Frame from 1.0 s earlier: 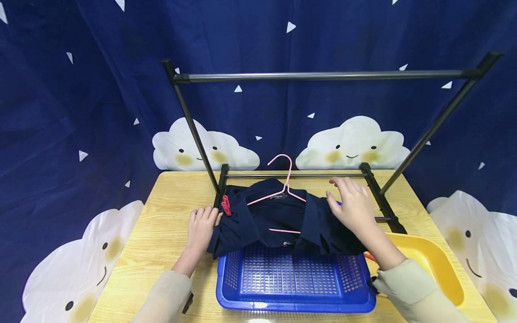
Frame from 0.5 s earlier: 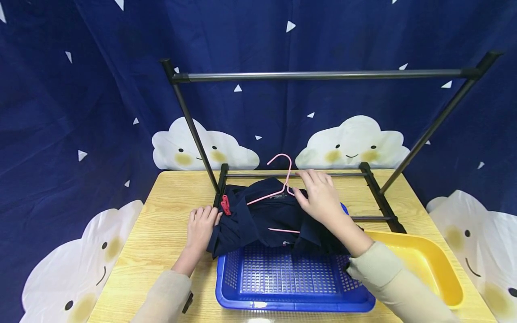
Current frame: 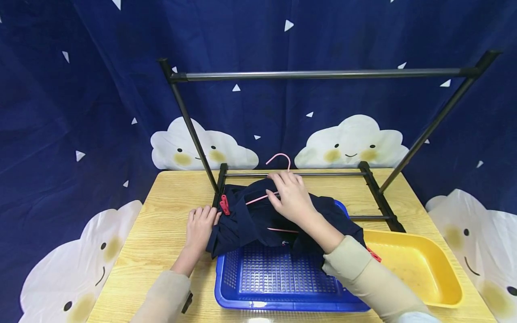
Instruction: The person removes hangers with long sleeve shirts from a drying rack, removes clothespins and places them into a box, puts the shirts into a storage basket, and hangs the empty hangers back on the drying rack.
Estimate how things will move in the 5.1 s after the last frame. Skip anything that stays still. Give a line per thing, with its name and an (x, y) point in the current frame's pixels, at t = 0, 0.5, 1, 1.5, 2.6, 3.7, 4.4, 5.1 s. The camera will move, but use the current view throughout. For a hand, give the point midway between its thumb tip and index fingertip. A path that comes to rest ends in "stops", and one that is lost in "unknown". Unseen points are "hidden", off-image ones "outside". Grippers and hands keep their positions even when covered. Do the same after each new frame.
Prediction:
red clothespin: (225, 205) (225, 205) (225, 205) (225, 205) (225, 205) (227, 205) (234, 196) (255, 185)
right hand: (271, 184) (254, 190) (240, 196) (230, 197) (226, 200) (229, 199) (236, 192) (256, 185)

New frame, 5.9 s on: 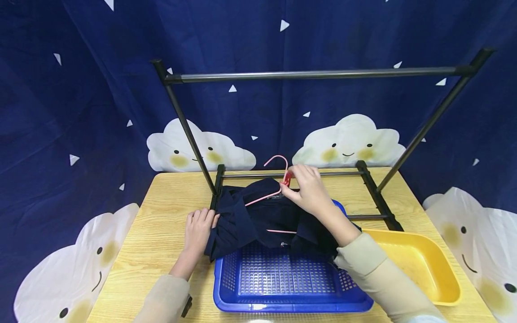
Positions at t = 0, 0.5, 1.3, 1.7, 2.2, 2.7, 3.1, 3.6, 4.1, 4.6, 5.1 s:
red clothespin: (287, 180) (314, 178) (348, 192) (362, 203) (381, 216) (395, 232) (398, 242) (399, 251) (398, 255) stops
right hand: (287, 180) (314, 179) (347, 194) (362, 203) (379, 216) (392, 232) (395, 241) (396, 251) stops

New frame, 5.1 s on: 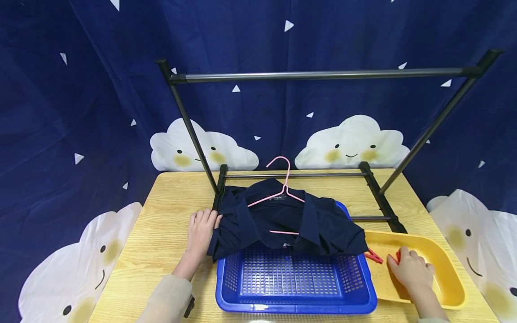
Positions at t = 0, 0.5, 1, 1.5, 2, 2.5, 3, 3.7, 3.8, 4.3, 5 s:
left hand: (219, 216) (219, 216) (219, 216) (219, 216) (219, 215) (219, 216) (222, 214) (243, 213) (246, 212) (268, 207) (269, 207)
right hand: (396, 256) (397, 254) (406, 245) (385, 211) (340, 203) (323, 211) (324, 213) (326, 215) (327, 215) (324, 217) (322, 211)

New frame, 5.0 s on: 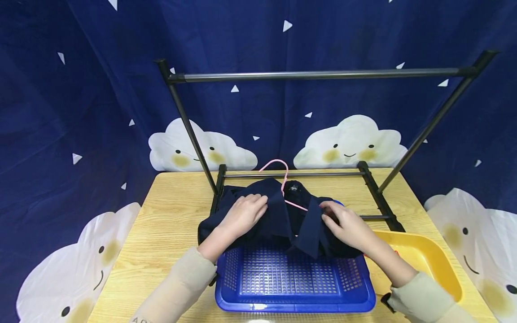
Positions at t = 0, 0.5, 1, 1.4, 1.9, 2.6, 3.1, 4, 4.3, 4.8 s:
pink wire hanger: (283, 189) (283, 190) (277, 189) (273, 189) (267, 191) (256, 183) (255, 179) (267, 176) stops
left hand: (268, 206) (268, 206) (261, 204) (257, 204) (251, 203) (247, 199) (249, 196) (258, 196) stops
right hand: (321, 211) (310, 205) (326, 208) (336, 209) (343, 215) (340, 213) (329, 216) (320, 232) stops

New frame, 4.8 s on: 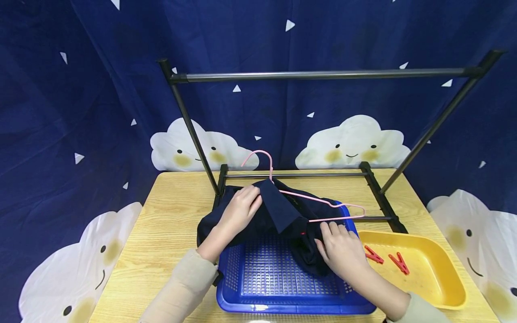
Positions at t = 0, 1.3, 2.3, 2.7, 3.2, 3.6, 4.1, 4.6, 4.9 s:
pink wire hanger: (271, 179) (277, 182) (290, 183) (302, 181) (312, 177) (323, 176) (341, 169) (357, 160) (363, 153)
left hand: (262, 198) (266, 201) (264, 194) (257, 191) (246, 188) (240, 187) (235, 187) (238, 188) (252, 190)
right hand: (322, 233) (313, 200) (330, 198) (340, 197) (352, 195) (364, 192) (381, 188) (395, 182) (397, 178)

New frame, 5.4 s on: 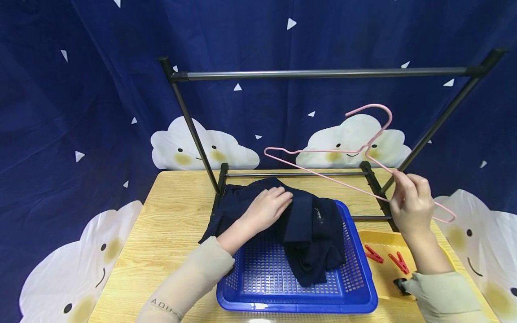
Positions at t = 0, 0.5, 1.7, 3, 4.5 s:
navy blue shirt: (287, 225) (273, 215) (277, 222) (278, 226) (278, 226)
pink wire hanger: (368, 147) (364, 147) (358, 142) (368, 114) (360, 102)
left hand: (293, 201) (312, 227) (301, 248) (205, 154) (206, 156)
right hand: (400, 175) (398, 175) (392, 171) (401, 145) (389, 132)

